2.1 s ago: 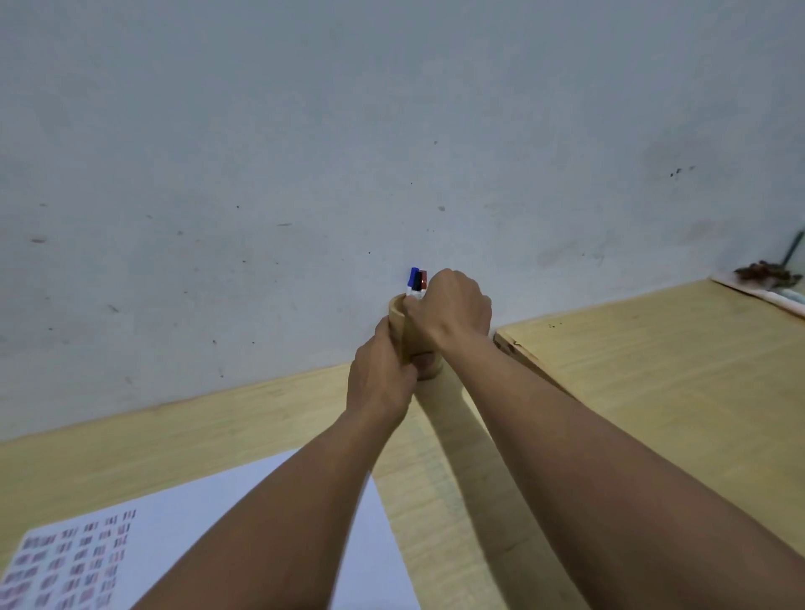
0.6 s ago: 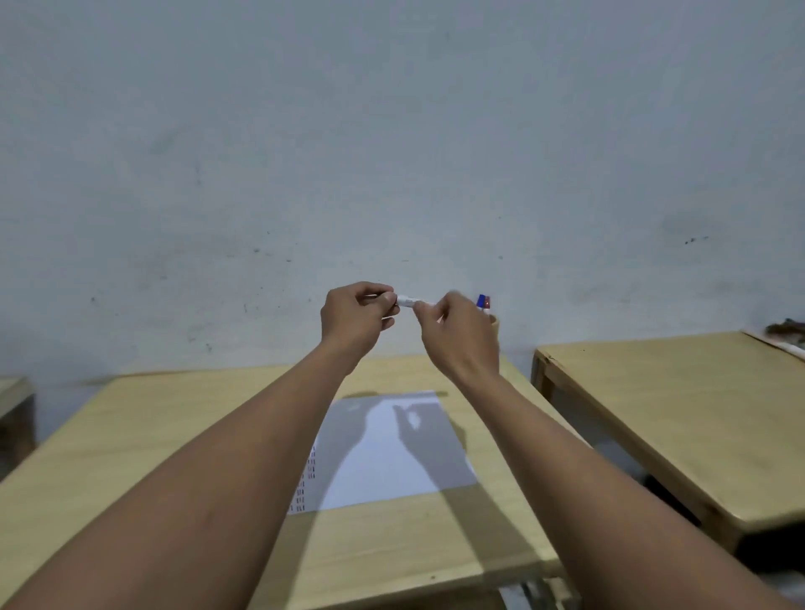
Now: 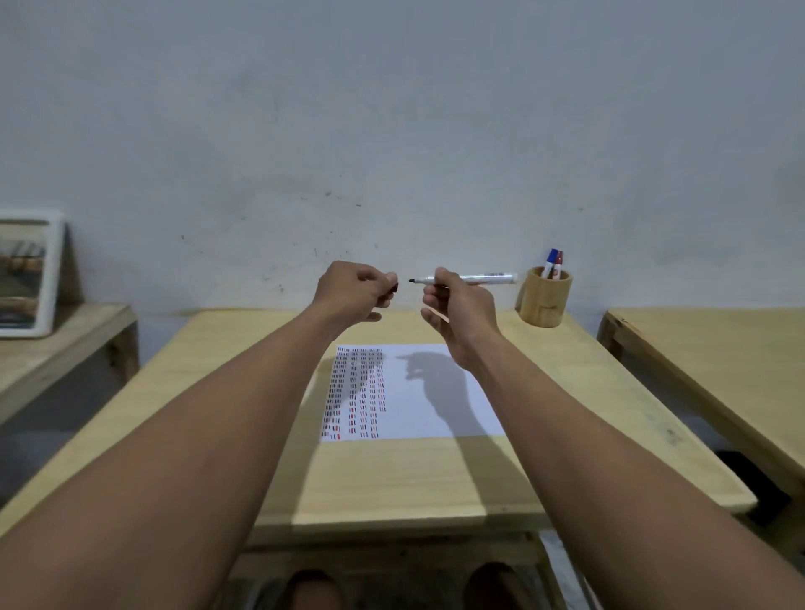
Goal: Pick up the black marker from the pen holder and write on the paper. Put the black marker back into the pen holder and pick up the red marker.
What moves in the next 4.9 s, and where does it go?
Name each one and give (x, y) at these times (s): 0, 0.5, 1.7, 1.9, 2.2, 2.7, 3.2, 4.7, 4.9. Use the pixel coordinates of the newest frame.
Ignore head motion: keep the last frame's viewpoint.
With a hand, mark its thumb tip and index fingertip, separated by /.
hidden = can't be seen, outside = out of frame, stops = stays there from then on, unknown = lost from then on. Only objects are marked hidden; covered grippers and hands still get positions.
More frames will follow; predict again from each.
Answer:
black marker: (465, 279) (429, 312) (410, 375) (410, 377) (424, 362) (419, 345) (445, 320) (572, 242) (576, 243)
black marker cap: (394, 288) (317, 349) (320, 363) (320, 363) (320, 363) (321, 343) (389, 314) (571, 217) (591, 211)
left hand: (393, 275)/(393, 290) (318, 355)/(321, 350) (312, 393)/(312, 380) (312, 393)/(312, 381) (318, 364)/(307, 344) (313, 354)/(328, 350) (384, 306)/(385, 309) (521, 291)/(508, 286) (548, 295)/(519, 273)
right hand: (436, 273)/(430, 279) (400, 321)/(394, 327) (387, 388)/(401, 400) (387, 391)/(398, 405) (395, 371)/(402, 384) (399, 348)/(395, 354) (422, 312)/(422, 319) (568, 244)/(561, 257) (578, 232)/(577, 228)

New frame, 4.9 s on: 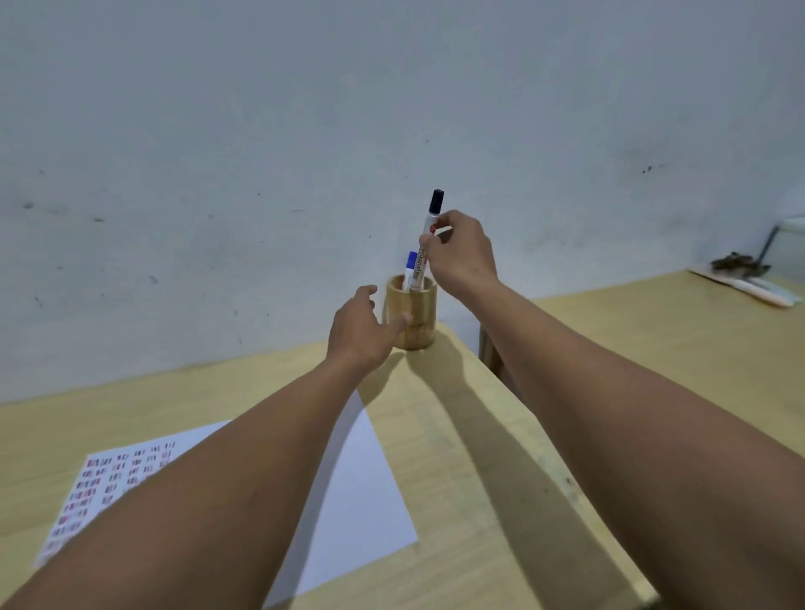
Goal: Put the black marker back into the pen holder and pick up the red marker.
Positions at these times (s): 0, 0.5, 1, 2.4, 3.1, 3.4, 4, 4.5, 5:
black marker: (425, 245) (412, 273) (396, 279) stops
red marker: hidden hidden (418, 274) (305, 285) (218, 339) (191, 375) (175, 465) (183, 514) (185, 511)
black marker cap: (436, 201) (414, 252) (394, 263) stops
red marker cap: hidden hidden (418, 261) (286, 275) (137, 340) (71, 413) (34, 480) (4, 535) (4, 535)
left hand: (408, 313)/(373, 287) (410, 315)/(395, 287) (424, 319)/(394, 286) (265, 267)/(278, 260) (121, 335)/(134, 347) (57, 406)/(65, 411) (12, 523)/(14, 481) outside/(13, 566) outside/(16, 532)
right hand: (429, 230)/(428, 224) (414, 278)/(414, 283) (417, 282)/(420, 278) (308, 284)/(301, 278) (153, 328)/(141, 349) (140, 383)/(133, 400) (127, 504)/(143, 508) (143, 548)/(168, 552) (141, 552)/(174, 554)

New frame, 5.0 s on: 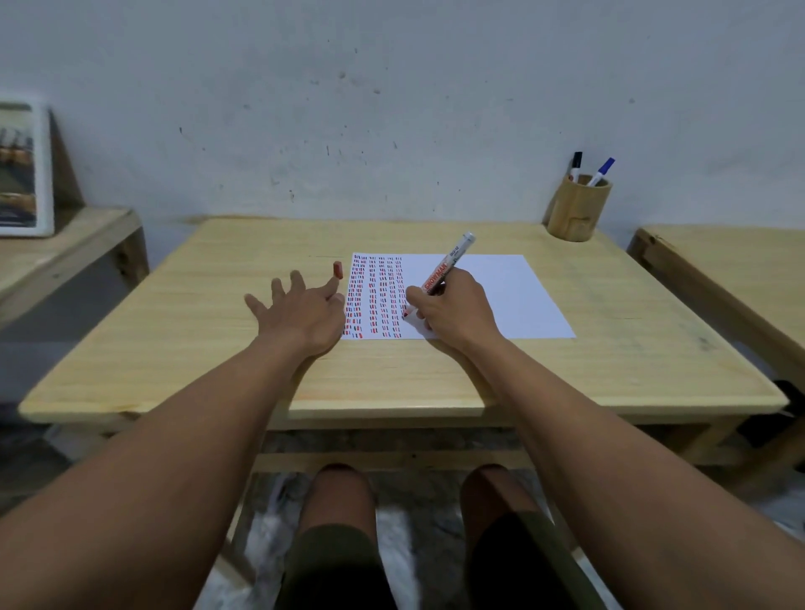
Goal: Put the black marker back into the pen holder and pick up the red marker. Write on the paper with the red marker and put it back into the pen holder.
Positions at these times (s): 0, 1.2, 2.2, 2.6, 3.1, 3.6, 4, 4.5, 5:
red marker: (440, 274) (456, 242) (515, 201) (500, 203) (574, 179) (619, 147) (594, 159) (575, 176) (575, 176)
red marker cap: (337, 269) hidden (460, 193) (512, 168) (570, 140) (649, 101) (605, 132) (574, 163) (574, 163)
blue marker cap: (606, 166) (606, 166) (606, 166) (606, 166) (606, 166) (608, 165) (609, 164) (610, 163) (614, 149)
left hand: (337, 293)/(334, 275) (337, 260)/(345, 257) (458, 182)/(461, 188) (484, 176)/(484, 178) (536, 114)/(539, 146) (585, 193)/(559, 177) (579, 215)/(570, 186) (584, 211)/(571, 187) (587, 212)/(574, 196)
right hand: (415, 289)/(424, 302) (430, 244)/(426, 254) (485, 185)/(480, 198) (502, 194)/(524, 199) (567, 172)/(564, 183) (629, 128)/(633, 121) (598, 146)/(599, 148) (594, 181)/(604, 182) (605, 164)/(612, 161)

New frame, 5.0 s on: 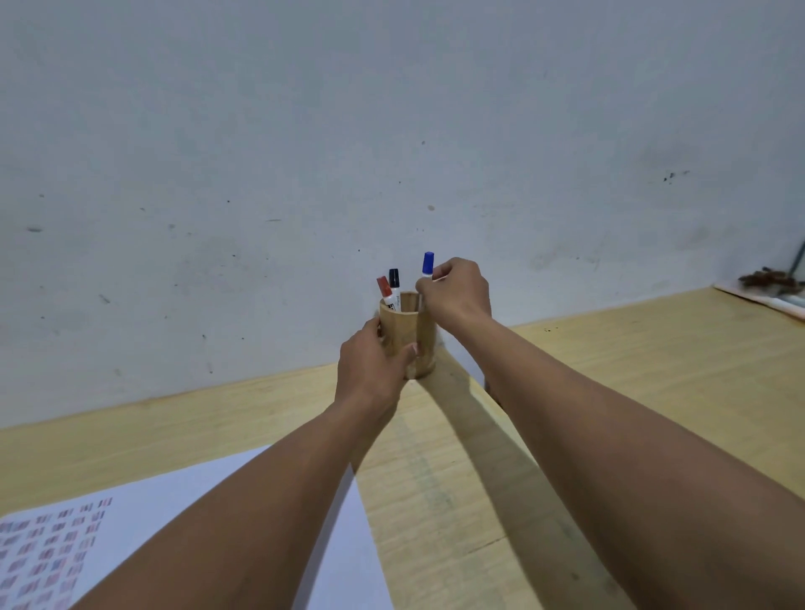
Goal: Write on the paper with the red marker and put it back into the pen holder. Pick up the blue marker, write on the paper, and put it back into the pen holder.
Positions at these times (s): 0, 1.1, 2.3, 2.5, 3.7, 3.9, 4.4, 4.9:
blue marker: (425, 284) (189, 355) (91, 531) (109, 549) (96, 599) (112, 567) (98, 549) (132, 497)
blue marker cap: (428, 263) (140, 341) outside outside outside outside outside outside
left hand: (416, 345)/(398, 324) (141, 341)/(151, 326) outside outside outside outside outside outside
right hand: (422, 281)/(431, 276) (205, 331)/(228, 351) (13, 600)/(24, 604) outside/(57, 609) outside outside (47, 559)/(37, 597) (76, 473)/(56, 513)

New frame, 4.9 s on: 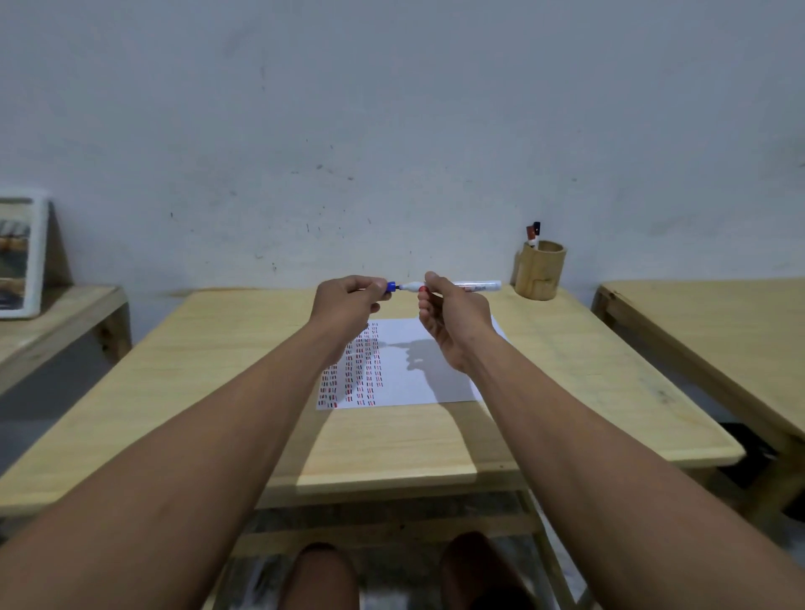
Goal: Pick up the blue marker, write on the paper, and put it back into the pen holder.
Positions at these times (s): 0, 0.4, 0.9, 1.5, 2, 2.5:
blue marker: (450, 287) (469, 287) (470, 274) (559, 237) (560, 223) (551, 242)
blue marker cap: (390, 287) (421, 286) (446, 262) (559, 199) (573, 192) (552, 231)
left hand: (381, 279)/(386, 283) (415, 277)/(420, 288) (444, 246)/(446, 253) (518, 275)/(507, 274) (552, 273)/(534, 253) (540, 274)/(530, 253)
right hand: (425, 276)/(420, 289) (439, 274)/(434, 290) (471, 279)/(462, 273) (554, 223)/(550, 238) (562, 210)/(564, 211) (553, 247)/(556, 251)

